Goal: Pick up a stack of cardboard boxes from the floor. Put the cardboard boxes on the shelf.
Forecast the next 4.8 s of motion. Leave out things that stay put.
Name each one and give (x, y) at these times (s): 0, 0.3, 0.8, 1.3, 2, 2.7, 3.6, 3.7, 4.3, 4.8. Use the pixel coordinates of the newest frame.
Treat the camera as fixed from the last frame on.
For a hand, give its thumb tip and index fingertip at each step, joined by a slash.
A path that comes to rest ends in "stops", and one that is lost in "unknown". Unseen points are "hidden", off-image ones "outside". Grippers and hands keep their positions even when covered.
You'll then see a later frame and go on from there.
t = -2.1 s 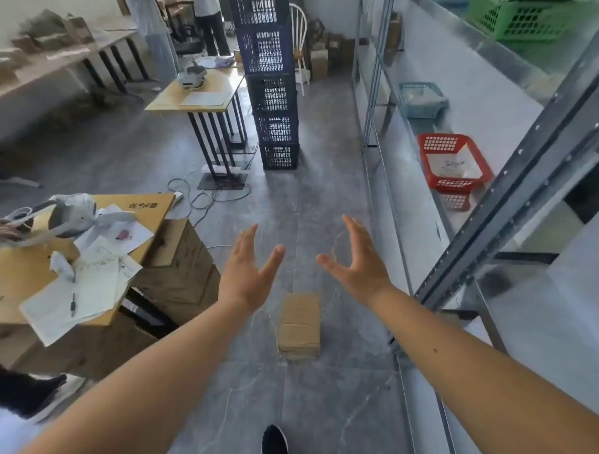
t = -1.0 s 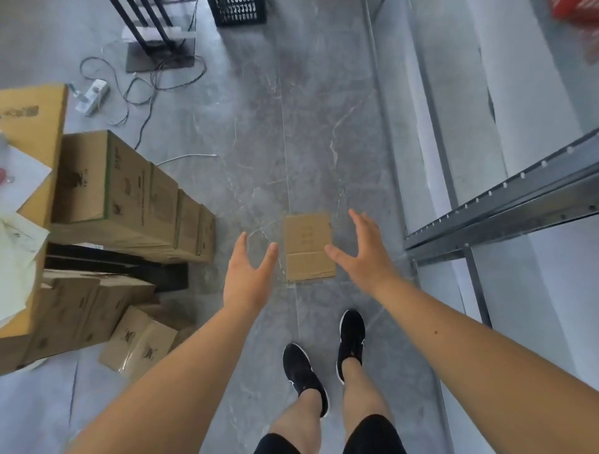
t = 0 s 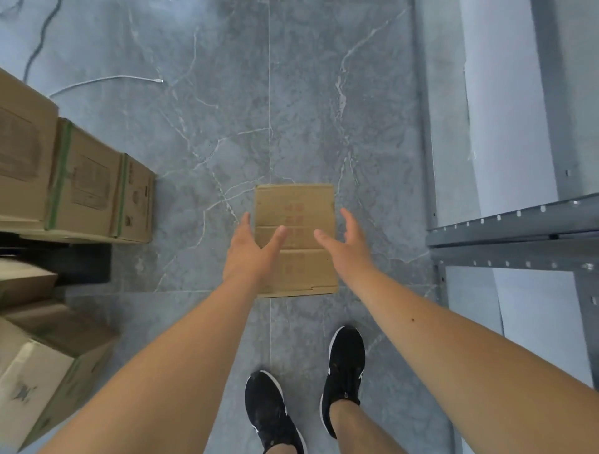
larger cardboard box labeled 7786: (296, 240) (296, 240) (296, 240) (309, 206) (341, 69) hidden hidden hidden hidden hidden
left hand: (283, 224)/(245, 209) (274, 220)/(244, 216) (268, 216)/(258, 227) (268, 164)/(261, 182) outside/(223, 36) unknown
right hand: (315, 227)/(343, 205) (310, 223)/(339, 206) (310, 231)/(329, 217) (330, 198)/(350, 183) outside unknown

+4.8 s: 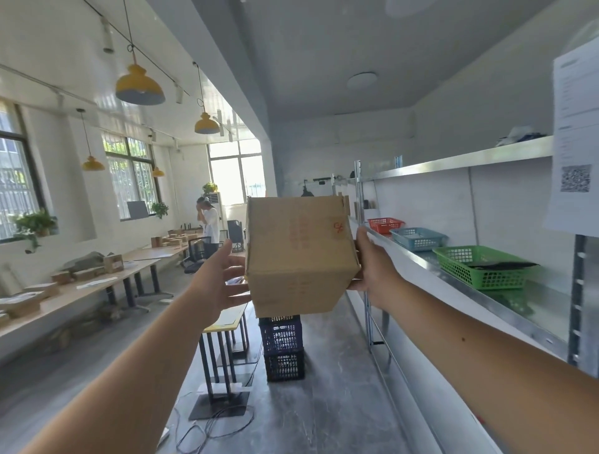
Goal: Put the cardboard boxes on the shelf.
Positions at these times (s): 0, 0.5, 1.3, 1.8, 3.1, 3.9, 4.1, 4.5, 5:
larger cardboard box labeled 7786: (299, 256) (289, 277) (298, 278) (298, 283) (289, 268) (290, 269) (285, 271) (276, 272) (281, 263)
left hand: (233, 243)/(248, 267) (226, 242)/(251, 260) (227, 251)/(245, 258) (235, 250)/(242, 260) (225, 257)/(215, 267) (230, 311)/(241, 292) (224, 312)/(242, 300) (188, 274)/(242, 296) (214, 288)/(234, 290)
right hand: (361, 228)/(333, 248) (356, 229)/(335, 260) (350, 242)/(330, 257) (320, 272)/(321, 254) (328, 259)/(336, 251) (321, 270)/(328, 229) (318, 266)/(334, 242) (318, 262)/(323, 232) (314, 247)/(330, 217)

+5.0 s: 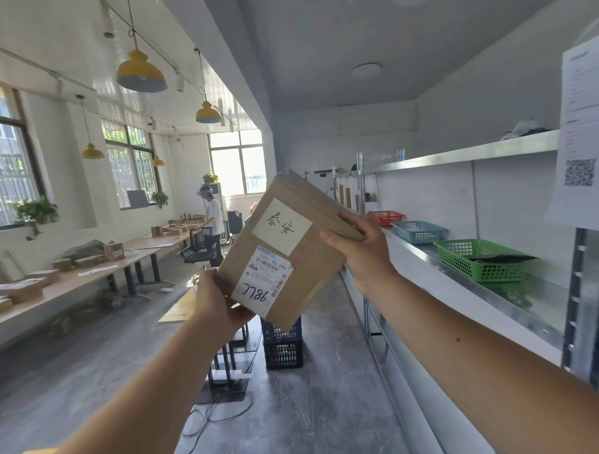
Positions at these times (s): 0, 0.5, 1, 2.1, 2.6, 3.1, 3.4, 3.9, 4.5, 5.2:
larger cardboard box labeled 7786: (287, 251) (301, 244) (301, 242) (295, 251) (340, 264) (433, 286) outside hidden hidden hidden
left hand: (222, 273)/(241, 277) (249, 265)/(270, 276) (234, 248)/(248, 230) (241, 266)/(265, 263) (279, 266)/(309, 272) (342, 273)/(385, 290) (436, 325)/(497, 351) unknown
right hand: (320, 235)/(337, 206) (315, 231)/(331, 208) (322, 225)/(330, 225) (341, 230)/(322, 237) (388, 249)/(366, 250) (515, 274)/(484, 272) outside unknown

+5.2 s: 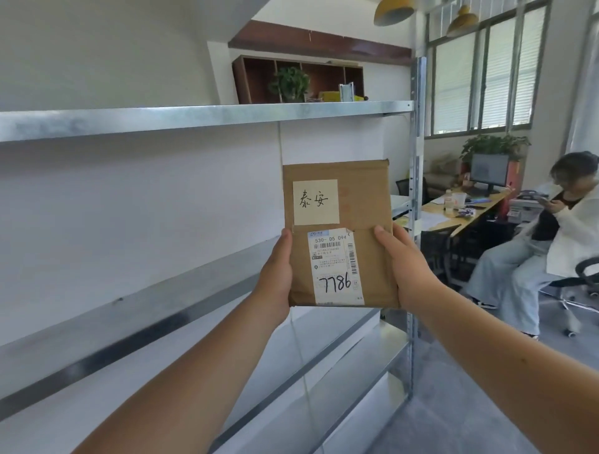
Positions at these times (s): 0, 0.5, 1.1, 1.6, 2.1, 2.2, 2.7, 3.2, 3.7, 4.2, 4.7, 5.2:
larger cardboard box labeled 7786: (340, 234) (420, 222) (446, 231) (428, 247) (399, 271) (394, 272) (381, 272) (371, 270) (371, 267) stops
left hand: (286, 230)/(309, 238) (376, 214)/(390, 224) (411, 221)/(425, 233) (405, 233)/(417, 245) (382, 252)/(382, 268) (377, 255)/(377, 269) (368, 260)/(366, 255) (363, 265)/(359, 260) (368, 263)/(363, 259) (371, 251)/(367, 247) (373, 251)/(359, 245) (327, 264)/(312, 263)
right hand: (376, 226)/(374, 220) (446, 220)/(443, 220) (469, 233)/(471, 236) (450, 251)/(455, 256) (415, 273)/(423, 280) (408, 274)/(418, 280) (389, 276)/(401, 282) (373, 274)/(387, 278) (371, 267)/(387, 274) (378, 256)/(394, 263) (379, 252)/(391, 256) (339, 263)/(338, 262)

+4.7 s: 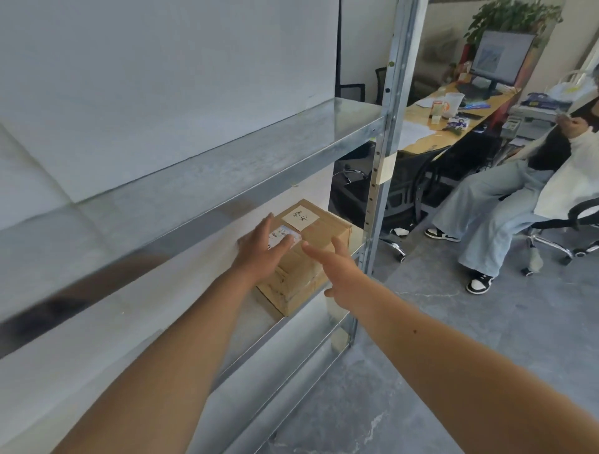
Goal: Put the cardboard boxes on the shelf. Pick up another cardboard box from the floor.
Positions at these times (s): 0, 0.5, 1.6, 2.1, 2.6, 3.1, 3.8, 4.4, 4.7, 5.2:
left hand: (291, 233)/(271, 212) (150, 301)/(129, 285) unknown
right hand: (300, 239)/(330, 233) (175, 305)/(203, 273) unknown

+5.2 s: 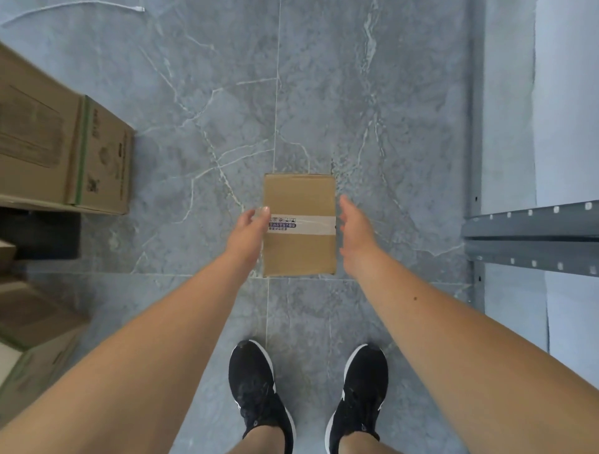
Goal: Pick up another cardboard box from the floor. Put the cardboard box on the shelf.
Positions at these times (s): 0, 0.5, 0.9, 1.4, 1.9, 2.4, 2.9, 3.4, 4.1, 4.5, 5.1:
smaller cardboard box with white tape: (299, 225) (298, 226) (304, 215) outside hidden hidden hidden hidden hidden hidden hidden
left hand: (265, 207)/(255, 209) (272, 194)/(268, 203) (265, 164)/(261, 181) unknown
right hand: (342, 202)/(327, 205) (340, 190)/(317, 203) (374, 150)/(339, 175) unknown

